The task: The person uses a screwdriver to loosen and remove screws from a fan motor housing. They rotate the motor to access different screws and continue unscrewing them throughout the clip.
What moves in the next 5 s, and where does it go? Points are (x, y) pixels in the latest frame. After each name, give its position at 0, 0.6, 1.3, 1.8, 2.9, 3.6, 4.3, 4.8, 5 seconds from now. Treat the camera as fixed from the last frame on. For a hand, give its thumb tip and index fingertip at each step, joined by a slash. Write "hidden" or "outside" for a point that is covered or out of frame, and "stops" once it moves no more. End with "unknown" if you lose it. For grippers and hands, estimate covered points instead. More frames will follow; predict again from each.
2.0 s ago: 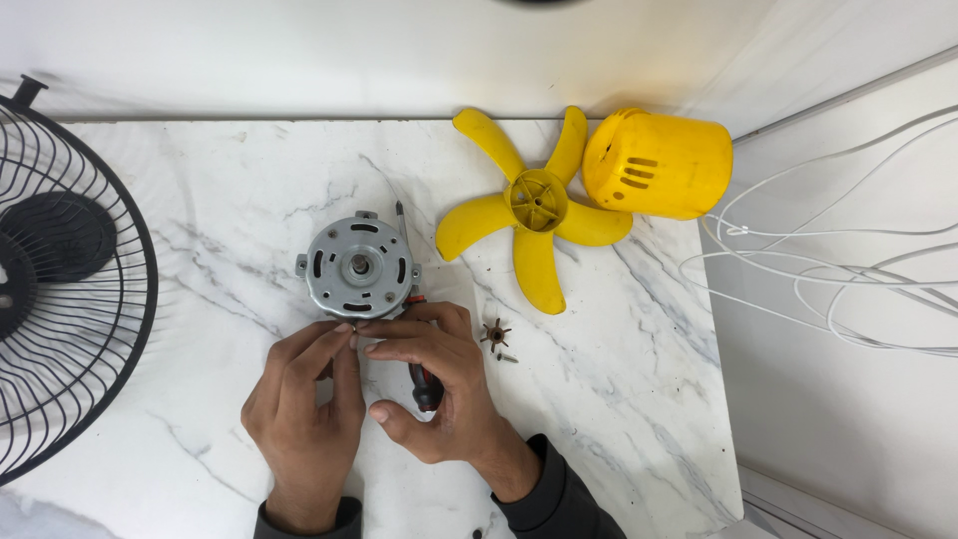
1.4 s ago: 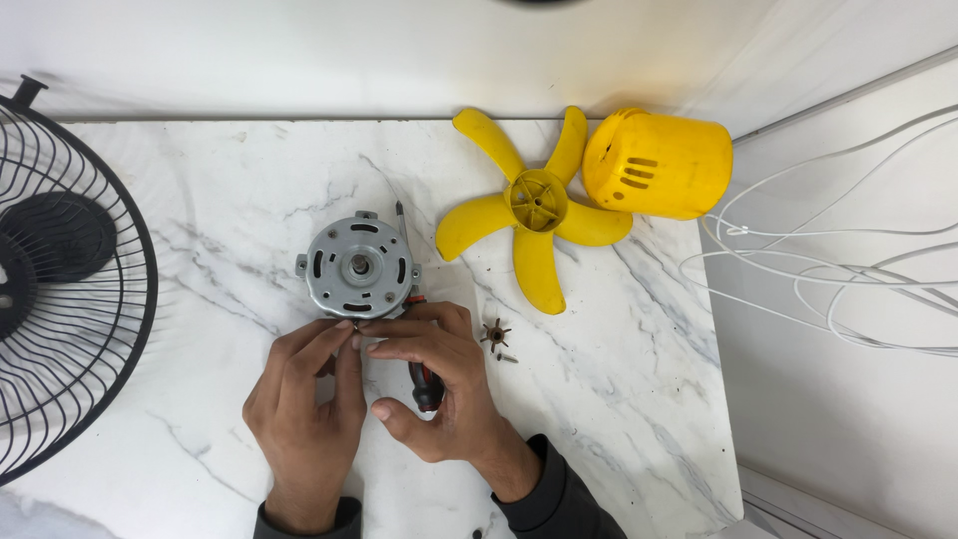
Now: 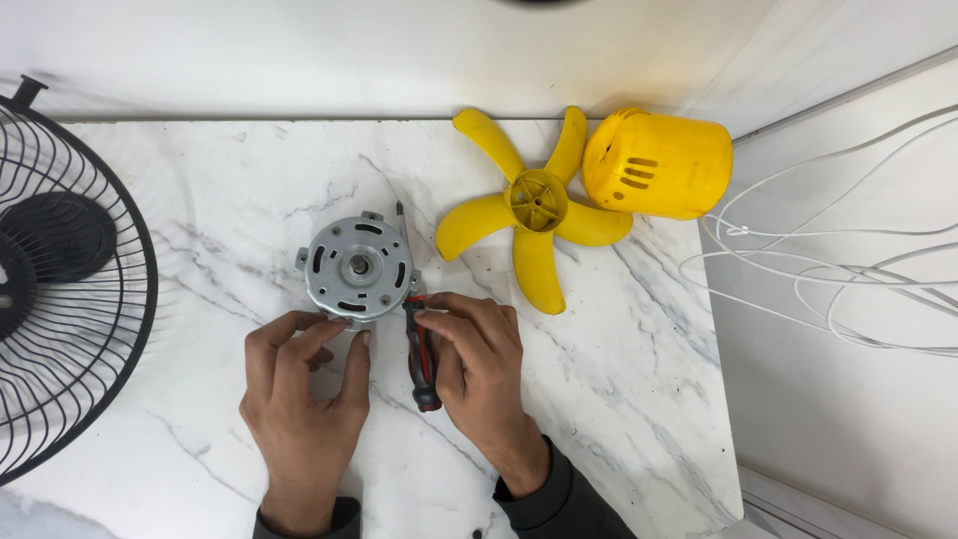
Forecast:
red and black screwdriver: (418, 334) (423, 333) (460, 352) (501, 338) (488, 332) (494, 326) (508, 327) (518, 317) (523, 314)
left hand: (363, 338)/(334, 322) (365, 338)/(321, 325) (354, 337)/(314, 324) (357, 337)/(318, 324) (355, 337)/(323, 334) (359, 327)/(337, 330) (372, 332)/(337, 326) (416, 314)/(290, 245) (411, 309)/(304, 257)
right hand: (451, 332)/(425, 317) (431, 371)/(410, 356) (435, 355)/(458, 330) (468, 358)/(497, 308) (447, 353)/(461, 318) (455, 348)/(471, 312) (479, 343)/(483, 299) (490, 333)/(496, 290) (495, 333)/(501, 288)

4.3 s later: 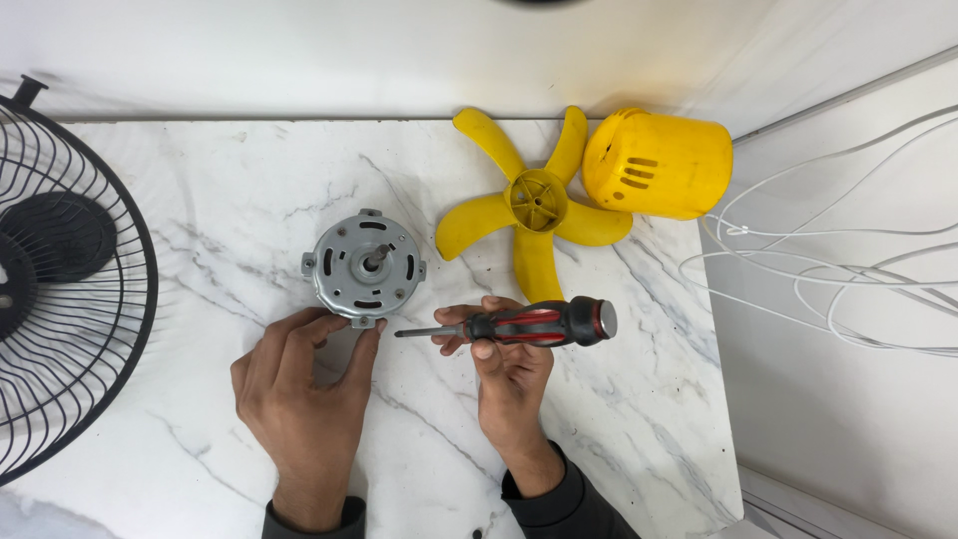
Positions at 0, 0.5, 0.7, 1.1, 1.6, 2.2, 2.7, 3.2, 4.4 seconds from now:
silver metal fan motor: (365, 268) (349, 270) (356, 280) (345, 297) (328, 310) (322, 314) (323, 318) (324, 321) (335, 322)
red and black screwdriver: (509, 326) (518, 317) (524, 314) (525, 316) (514, 309) (488, 322) stops
left hand: (372, 331)/(337, 326) (417, 313)/(291, 245) (412, 309)/(304, 256) (390, 326)/(286, 275) (365, 343)/(278, 285) (348, 362)/(320, 296) (349, 369)/(319, 302) (382, 368)/(319, 301) (353, 374)/(338, 358)
right hand: (480, 343)/(484, 298) (491, 332)/(496, 290) (496, 333)/(502, 287) (503, 335)/(503, 293) (529, 313)/(519, 295) (505, 317)/(488, 302) (503, 315)/(486, 303) (507, 313)/(489, 301) (496, 319)/(482, 307)

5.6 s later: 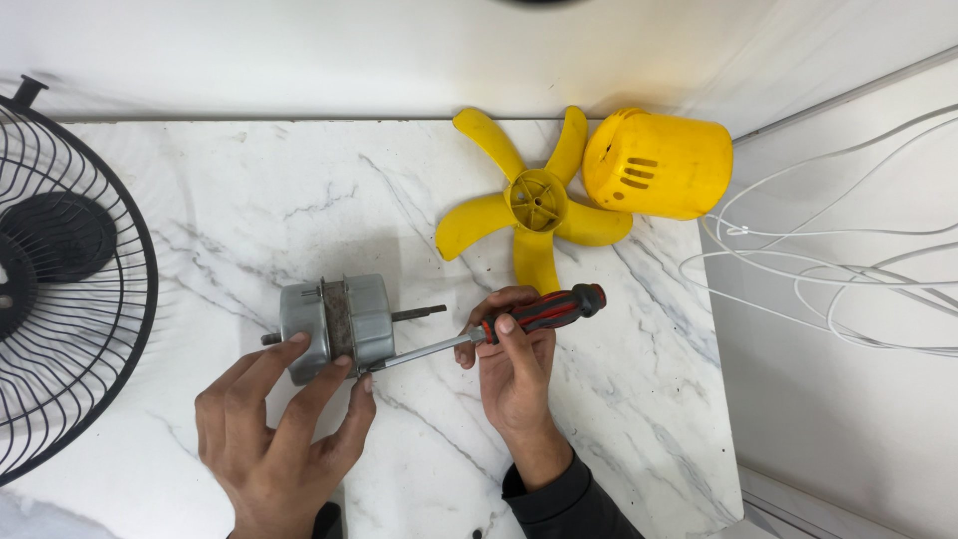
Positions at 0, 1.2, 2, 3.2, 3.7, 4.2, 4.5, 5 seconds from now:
silver metal fan motor: (337, 322) (336, 318) (330, 298) stops
red and black screwdriver: (491, 328) (492, 332) (497, 326) (490, 320) (488, 311) (483, 307) (485, 316) (485, 316)
left hand: (363, 376)/(339, 368) (382, 372)/(352, 344) (387, 348)/(376, 340) (374, 348)/(354, 343) (377, 342)/(359, 341) (377, 344)/(362, 343) (369, 344)/(359, 347) (374, 346)/(337, 335)
right hand: (502, 319)/(496, 300) (502, 333)/(489, 303) (507, 332)/(481, 307) (494, 339)/(503, 286) (499, 327)/(499, 266) (493, 334)/(498, 271) (492, 328)/(500, 275) (498, 321)/(495, 270)

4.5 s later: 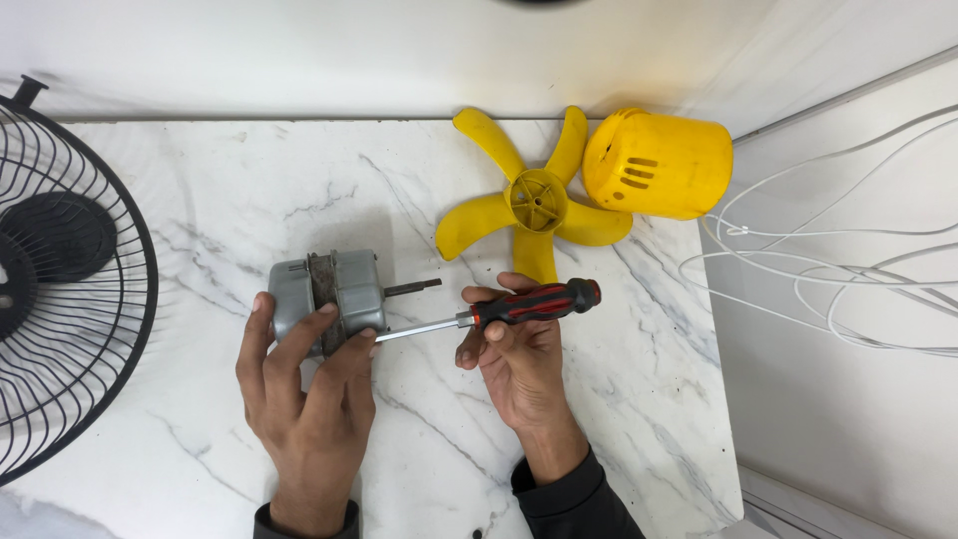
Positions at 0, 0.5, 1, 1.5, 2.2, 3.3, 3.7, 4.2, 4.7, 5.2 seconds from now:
left hand: (371, 342)/(361, 344) (376, 344)/(339, 332) (362, 356)/(321, 340) (360, 355)/(329, 339) (320, 362)/(329, 347) (313, 363)/(330, 353) stops
right hand: (494, 327)/(502, 274) (499, 320)/(497, 269) (500, 315)/(508, 255) (494, 330)/(505, 291) (498, 321)/(520, 250) (512, 311)/(514, 267) (508, 318)/(516, 265) (511, 332)/(524, 272) (514, 317)/(526, 265) (513, 317)/(526, 250)

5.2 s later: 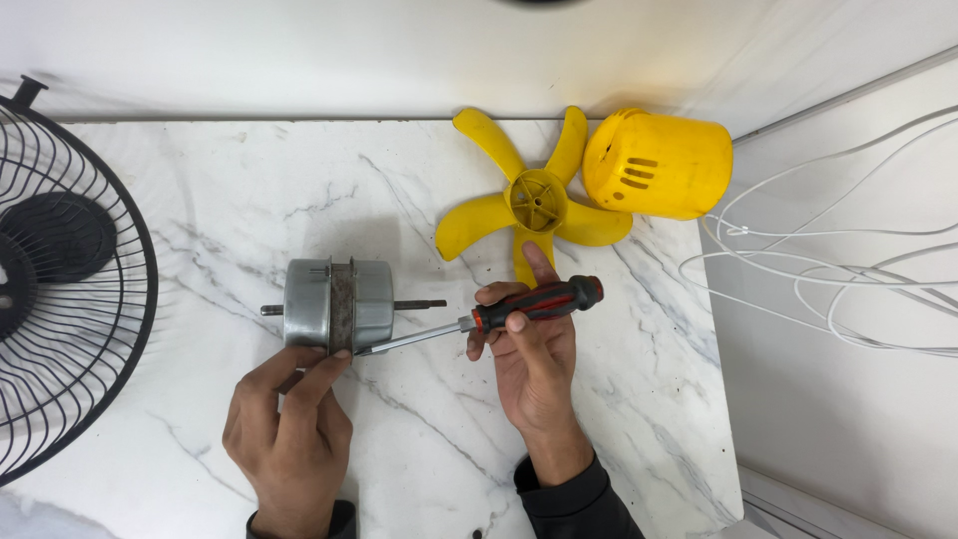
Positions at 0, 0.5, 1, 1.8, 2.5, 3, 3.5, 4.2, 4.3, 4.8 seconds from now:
left hand: (316, 366)/(333, 355) (320, 369)/(337, 360) (321, 370)/(337, 362) (329, 374)/(346, 370) (331, 370)/(351, 373) (336, 367)/(340, 365) (332, 373)/(334, 362) (332, 362)/(333, 353) stops
right hand: (514, 316)/(527, 249) (504, 330)/(528, 248) (522, 320)/(523, 247) (530, 309)/(528, 249) (523, 312)/(524, 246) (521, 311)/(522, 252) (518, 309)/(522, 253) (528, 322)/(523, 268) (515, 317)/(519, 262) (526, 315)/(518, 278)

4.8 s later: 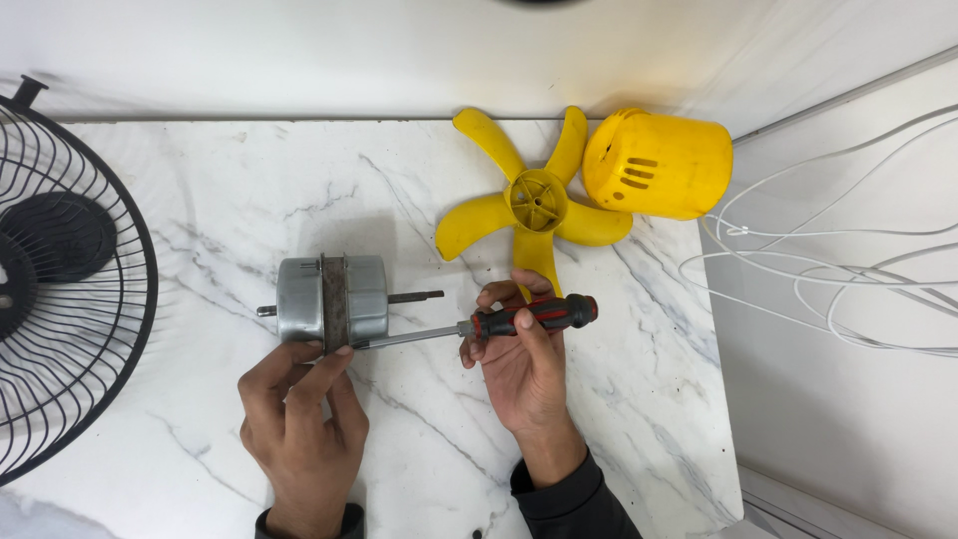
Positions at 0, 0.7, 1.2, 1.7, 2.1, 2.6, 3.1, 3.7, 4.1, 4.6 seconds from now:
left hand: (335, 359)/(333, 352) (333, 357)/(325, 352) (327, 359)/(317, 352) (354, 355)/(339, 348) stops
right hand: (526, 315)/(518, 278) (512, 330)/(538, 260) (536, 324)/(520, 311) (517, 323)/(535, 264) (536, 321)/(527, 265) (522, 322)/(526, 264) (526, 327)/(527, 267) (546, 344)/(531, 262) (546, 355)/(531, 312) (549, 348)/(529, 299)

